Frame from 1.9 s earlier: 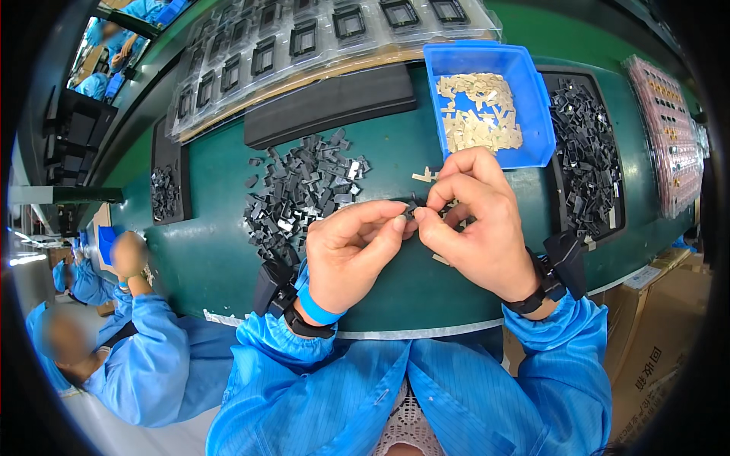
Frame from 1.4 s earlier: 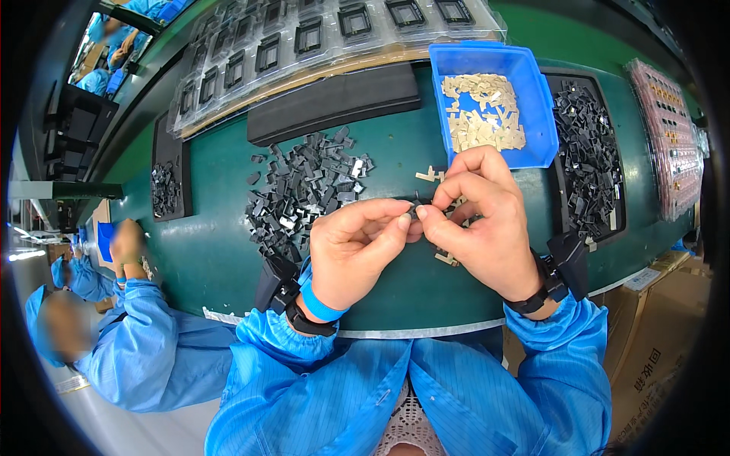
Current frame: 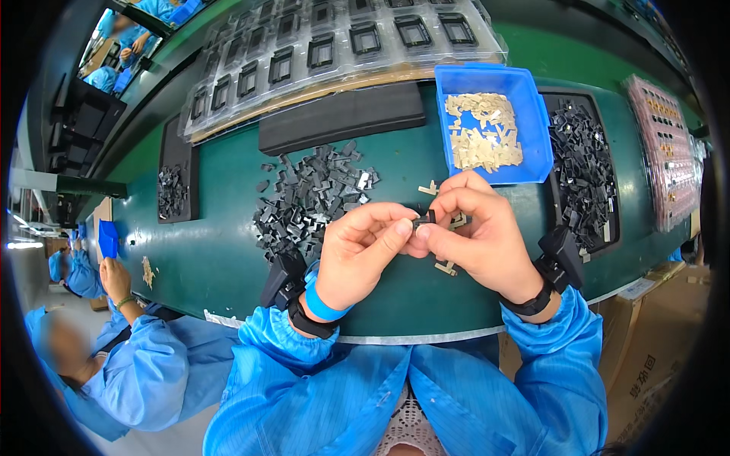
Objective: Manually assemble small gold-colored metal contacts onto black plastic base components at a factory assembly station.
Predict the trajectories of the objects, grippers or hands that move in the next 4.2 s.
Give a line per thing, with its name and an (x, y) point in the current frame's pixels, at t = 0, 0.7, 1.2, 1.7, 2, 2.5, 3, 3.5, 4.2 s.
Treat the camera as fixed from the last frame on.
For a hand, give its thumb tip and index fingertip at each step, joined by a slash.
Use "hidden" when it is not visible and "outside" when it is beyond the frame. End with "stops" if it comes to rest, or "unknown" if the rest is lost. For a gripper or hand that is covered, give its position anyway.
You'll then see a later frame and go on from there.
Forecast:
left hand: (404, 228)/(412, 214) (395, 225)/(412, 215) (395, 222)/(414, 214) (395, 218)/(412, 204) (396, 216)/(414, 205) (397, 217)/(413, 204) (412, 236)/(405, 196) (397, 217)/(412, 202) (410, 228)/(413, 239)
right hand: (421, 233)/(432, 222) (436, 222)/(424, 231) (427, 227)/(427, 227) (424, 221)/(431, 214) (425, 221)/(435, 213) (425, 221)/(428, 217) (431, 225)/(436, 226) (440, 206)/(434, 197) (425, 220)/(423, 232)

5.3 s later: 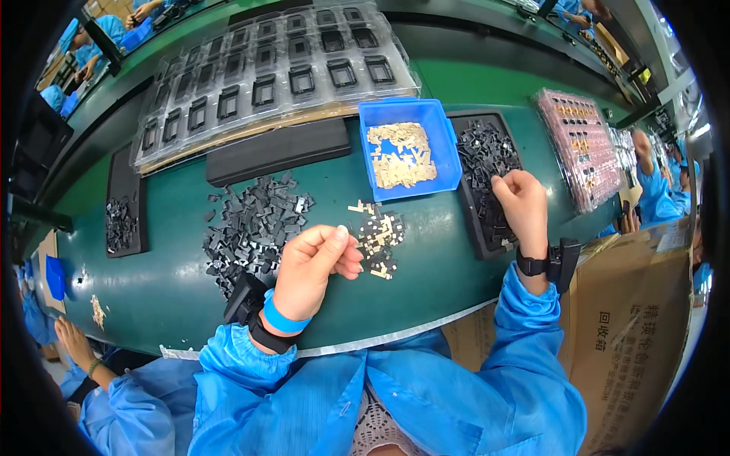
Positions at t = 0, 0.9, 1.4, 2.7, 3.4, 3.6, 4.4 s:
small gold and black contact strip: hidden hidden hidden (348, 233) (354, 231) (347, 227) (360, 244)
left hand: (338, 231)/(351, 243) (333, 222)/(339, 218) (331, 220)/(331, 204) (345, 239)/(346, 237) (347, 243)/(346, 235) (337, 234)/(341, 235) (346, 236)/(356, 259)
right hand: (499, 180)/(501, 189) (391, 240)/(393, 229) (374, 245)/(375, 239) (359, 234)/(359, 227) (365, 224)/(369, 220) (403, 180)/(407, 176) (367, 235)/(361, 227)

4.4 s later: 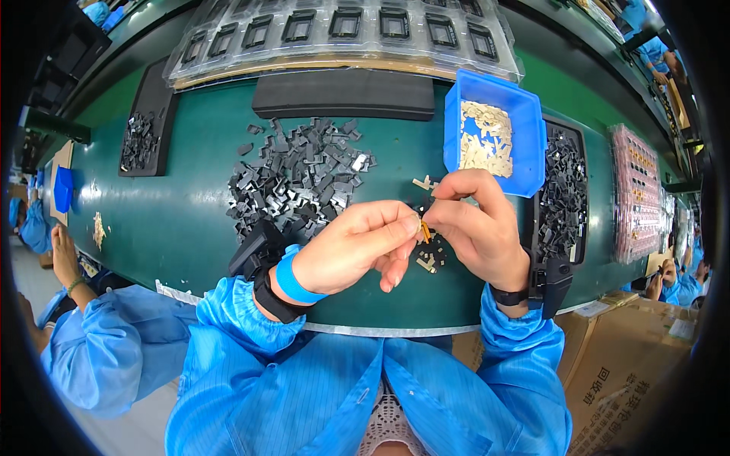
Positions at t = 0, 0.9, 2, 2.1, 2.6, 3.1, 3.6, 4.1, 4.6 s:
small gold and black contact strip: (424, 230) (432, 239) (488, 160) (498, 151) (530, 134) (512, 139) (503, 141) (444, 173) (446, 159)
beige backing paper: hidden (425, 232) (442, 190) (457, 159) hidden hidden hidden hidden hidden
left hand: (413, 217)/(414, 245) (415, 245)/(411, 235) (431, 181)/(428, 186) (451, 155)/(443, 156) (384, 149)/(378, 129) (346, 210)/(343, 202) (347, 194)/(343, 190) (413, 185)/(419, 186) (408, 197)/(418, 174)
right hand: (432, 221)/(433, 212) (421, 229)/(432, 224) (484, 174)/(488, 171) (494, 158)/(497, 159) (521, 144)/(518, 146) (504, 151)/(502, 150) (497, 152)/(498, 153) (436, 197)/(449, 174) (426, 202)/(443, 166)

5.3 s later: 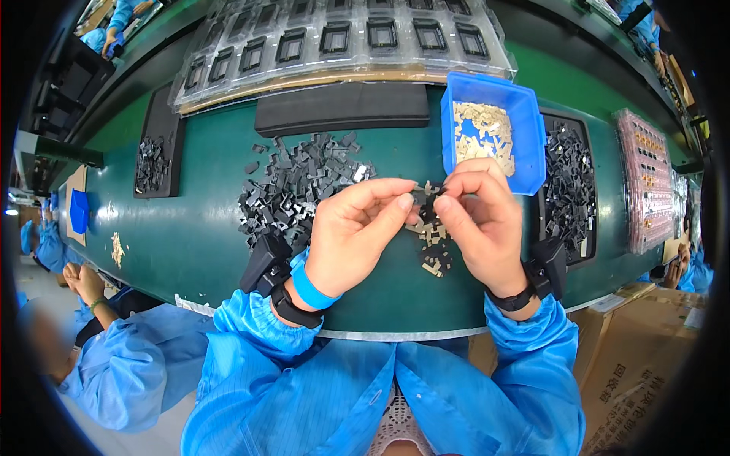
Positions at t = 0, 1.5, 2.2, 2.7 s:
right hand: (440, 203)/(446, 194) (437, 207)/(444, 206) stops

